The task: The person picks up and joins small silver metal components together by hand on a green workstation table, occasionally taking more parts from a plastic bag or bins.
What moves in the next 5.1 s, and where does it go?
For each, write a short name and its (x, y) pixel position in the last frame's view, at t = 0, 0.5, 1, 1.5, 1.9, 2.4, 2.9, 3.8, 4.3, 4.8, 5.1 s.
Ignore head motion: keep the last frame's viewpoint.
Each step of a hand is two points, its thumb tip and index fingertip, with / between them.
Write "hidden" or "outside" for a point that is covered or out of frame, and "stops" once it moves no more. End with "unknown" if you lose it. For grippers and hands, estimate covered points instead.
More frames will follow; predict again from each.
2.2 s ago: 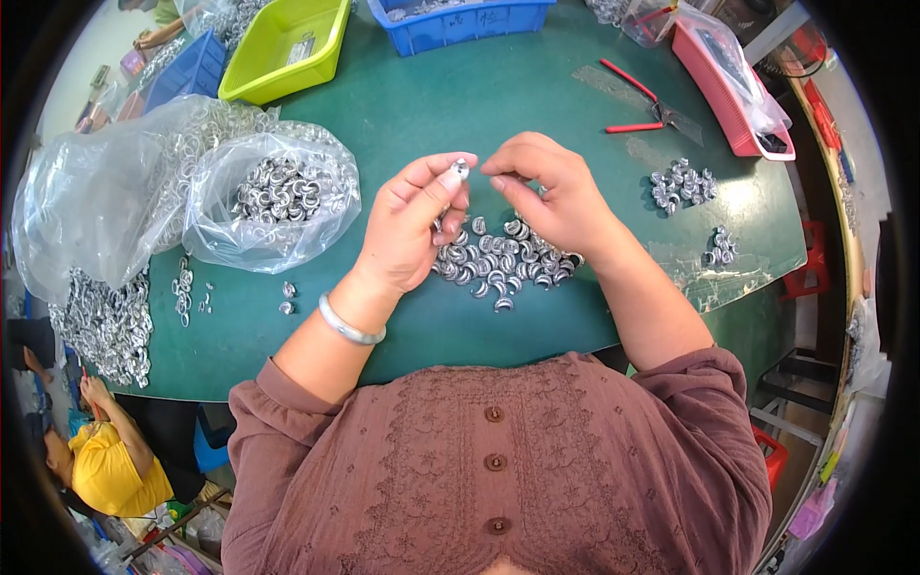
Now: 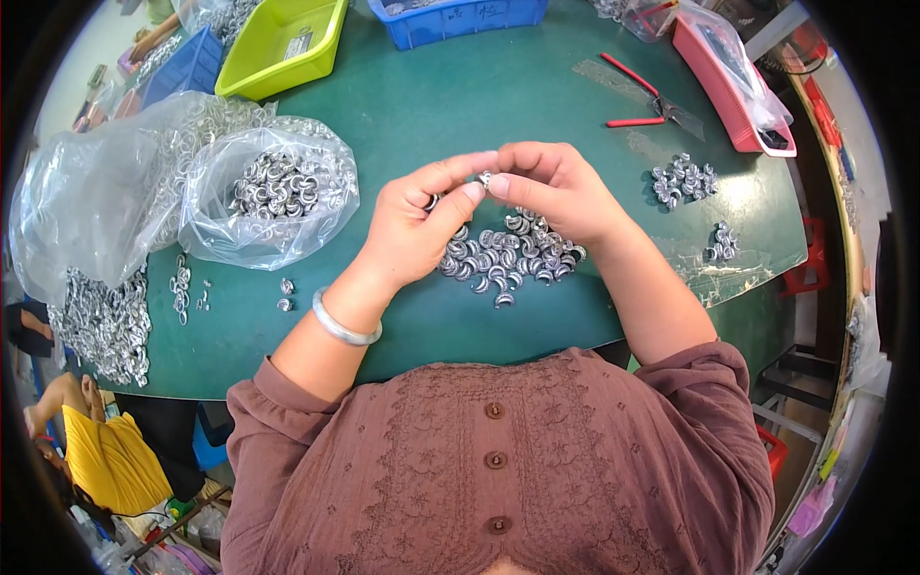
small silver crescent component: (484, 178) (475, 183) (444, 197) hidden hidden hidden hidden hidden hidden hidden hidden
small silver crescent component: hidden hidden (511, 222) (494, 181) (496, 189) (481, 181) (488, 177) (479, 175) hidden hidden hidden
handful of silver components: (431, 203) (446, 221) (435, 214) (454, 230) (442, 206) (445, 224) (431, 196) (441, 198) hidden hidden hidden
left hand: (476, 184)/(489, 159) (461, 175)/(482, 173) (442, 160)/(463, 172) (477, 183)/(492, 193) (486, 197)/(492, 187) (461, 173)/(468, 188) (472, 177)/(478, 153) (477, 185)/(487, 166) (409, 126)/(422, 135) (304, 155)/(300, 148) (306, 162)/(300, 152)
right hand: (493, 179)/(483, 181) (500, 165)/(489, 189) (518, 220)/(504, 212) (506, 178)/(489, 169) (506, 185)/(487, 173) (494, 194)/(481, 165) (496, 183)/(485, 175) (499, 162)/(490, 192) (526, 148)/(520, 171) (514, 143)/(511, 159) (514, 141)/(513, 155)

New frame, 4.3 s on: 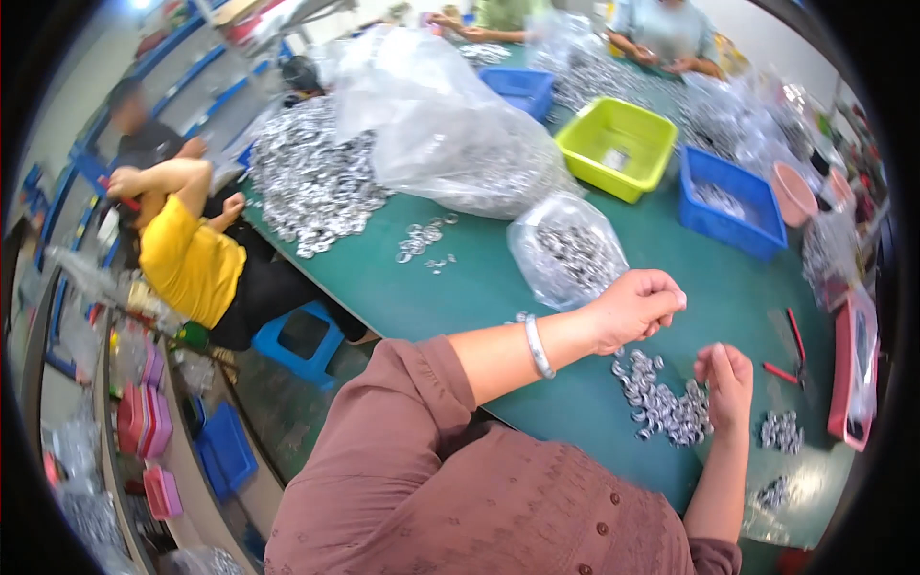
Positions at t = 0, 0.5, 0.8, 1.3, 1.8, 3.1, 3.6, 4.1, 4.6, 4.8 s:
small clear plastic bag of silver parts: (568, 253) (568, 253) (568, 253) (562, 248) (561, 230) (571, 252) (580, 235) (589, 239) (580, 238) (580, 238)
left hand: (677, 289)/(677, 300) (590, 247)/(588, 239) (584, 251)/(583, 240) (594, 311)/(593, 294) (584, 226)/(584, 223) (602, 328)/(604, 317) (607, 245)/(604, 194) (606, 240)/(632, 199) (641, 363)/(660, 338) (639, 372)/(654, 330)
right hand: (714, 347)/(700, 359) (707, 339)/(698, 348) (707, 338)/(700, 346) (691, 369)/(698, 348) (645, 423)/(651, 374) (644, 417)/(644, 375) (642, 412)/(640, 380) (642, 411)/(638, 384) (653, 402)/(654, 385) (657, 400)/(659, 385)

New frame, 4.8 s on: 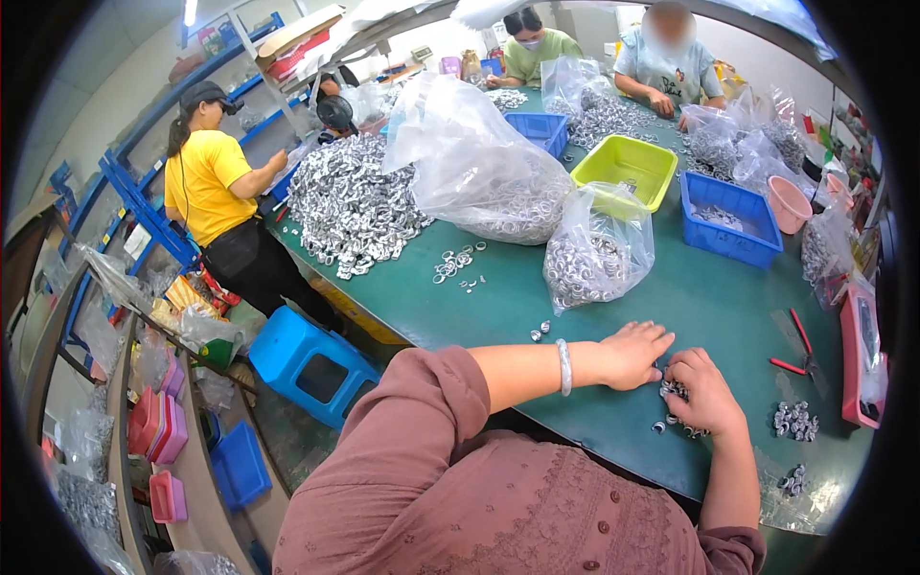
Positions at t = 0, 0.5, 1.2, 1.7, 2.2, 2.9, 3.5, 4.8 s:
left hand: (654, 375)/(666, 337) (651, 363)/(666, 339) (655, 361)/(659, 356) (670, 364)/(666, 362) (681, 357)/(681, 361) (664, 372)/(666, 358) (672, 369)/(683, 347) (659, 347)/(661, 368)
right hand: (672, 397)/(674, 382) (680, 386)/(678, 376) (683, 364)/(684, 335) (683, 367)/(684, 336) (689, 363)/(692, 335) (680, 373)/(679, 366) (687, 363)/(680, 359) (677, 362)/(668, 358)

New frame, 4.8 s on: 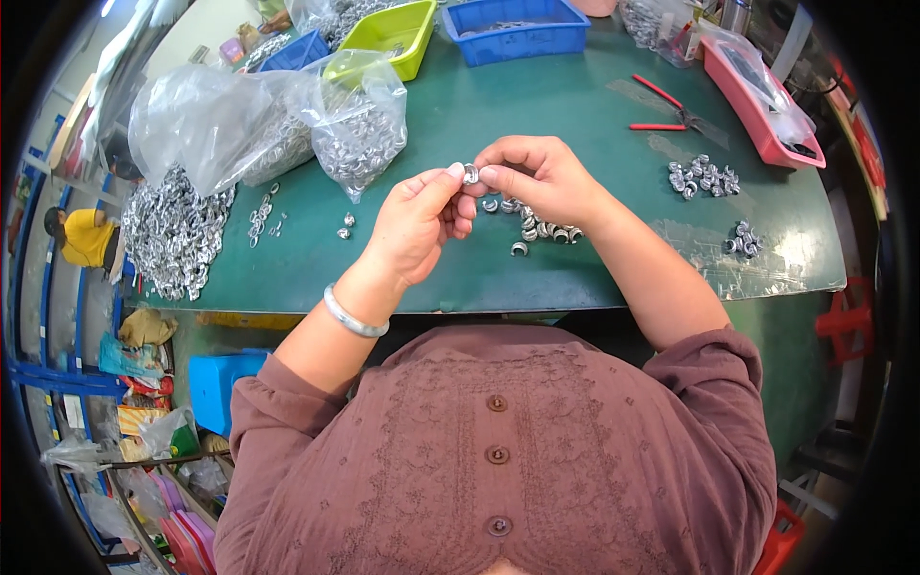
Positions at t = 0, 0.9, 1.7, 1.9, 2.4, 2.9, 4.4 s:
small silver crescent component: (470, 174) (460, 200) hidden hidden hidden hidden hidden
small silver crescent component: hidden (488, 167) (503, 142) (502, 149) (499, 156) (502, 163) (505, 165)
left hand: (455, 168)/(474, 188) (465, 181)/(481, 173) (497, 147)/(506, 146) (499, 158)/(505, 144) (496, 175)/(500, 147) (503, 172)/(507, 170) (506, 183)/(505, 163)
right hand: (486, 171)/(477, 174) (498, 174)/(497, 166) (512, 152)/(512, 139) (515, 151)/(515, 145) (510, 156)/(510, 153) (513, 166)/(511, 158) (512, 168)/(513, 171)

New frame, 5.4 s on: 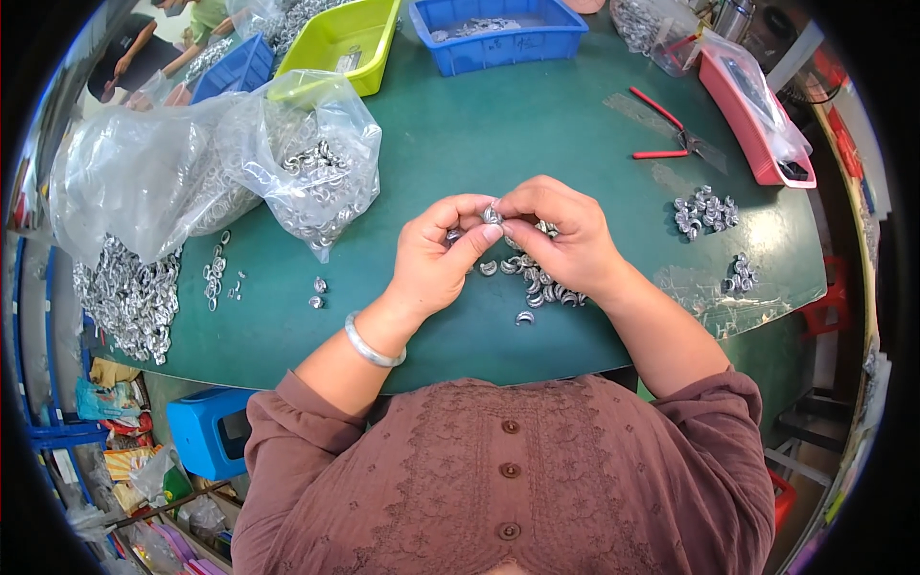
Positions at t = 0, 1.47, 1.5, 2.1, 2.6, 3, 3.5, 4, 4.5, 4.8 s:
left hand: (493, 232)/(494, 205) (492, 226)/(490, 225) (491, 227)/(489, 225) (484, 227)/(487, 216) (492, 236)/(492, 213) (488, 232)/(488, 210) (492, 233)/(492, 214) (496, 237)/(494, 217) (504, 243)/(498, 233) (498, 241)/(499, 218)

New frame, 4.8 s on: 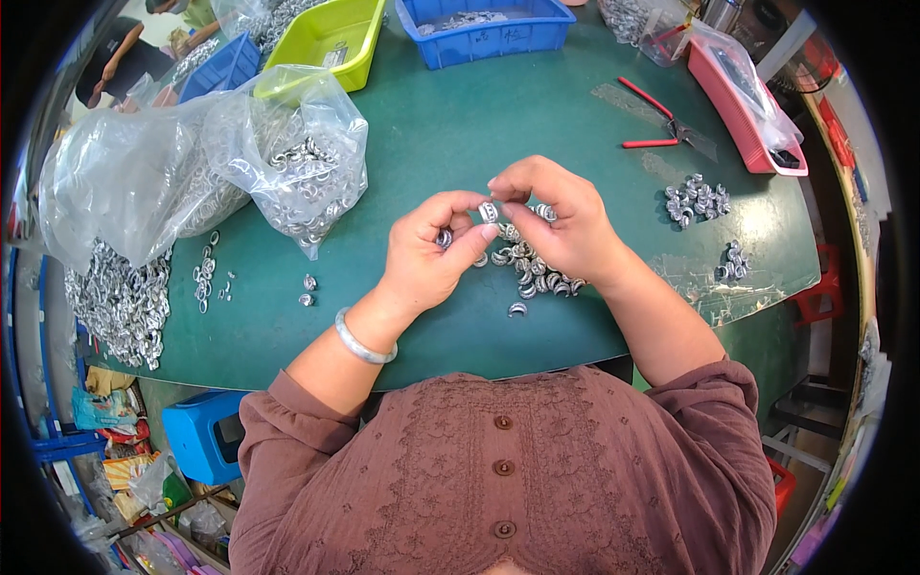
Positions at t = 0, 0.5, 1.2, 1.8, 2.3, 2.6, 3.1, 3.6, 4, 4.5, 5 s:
small silver crescent component: (487, 211) (439, 226) hidden hidden hidden hidden hidden hidden hidden hidden hidden
small silver crescent component: hidden (503, 231) (504, 238) (500, 220) (504, 218) (505, 210) (489, 208) stops
left hand: (489, 232)/(489, 209) (444, 195)/(458, 194) (478, 206)/(491, 218) (483, 208)/(491, 217) (486, 210)/(495, 216) (486, 212)/(495, 219) (484, 217)/(487, 210) (482, 217)/(487, 214) (482, 221)/(486, 207) (488, 224)/(488, 201) (484, 221)/(487, 214)
right hand: (509, 212)/(504, 196) (510, 235)/(511, 227) (517, 240)/(520, 234) (508, 225)/(511, 219) (511, 222)/(517, 213) (511, 216)/(514, 211) (499, 217)/(503, 210) (498, 219)/(497, 201) (498, 216)/(496, 187) (500, 210)/(501, 203) (502, 214)/(501, 206)

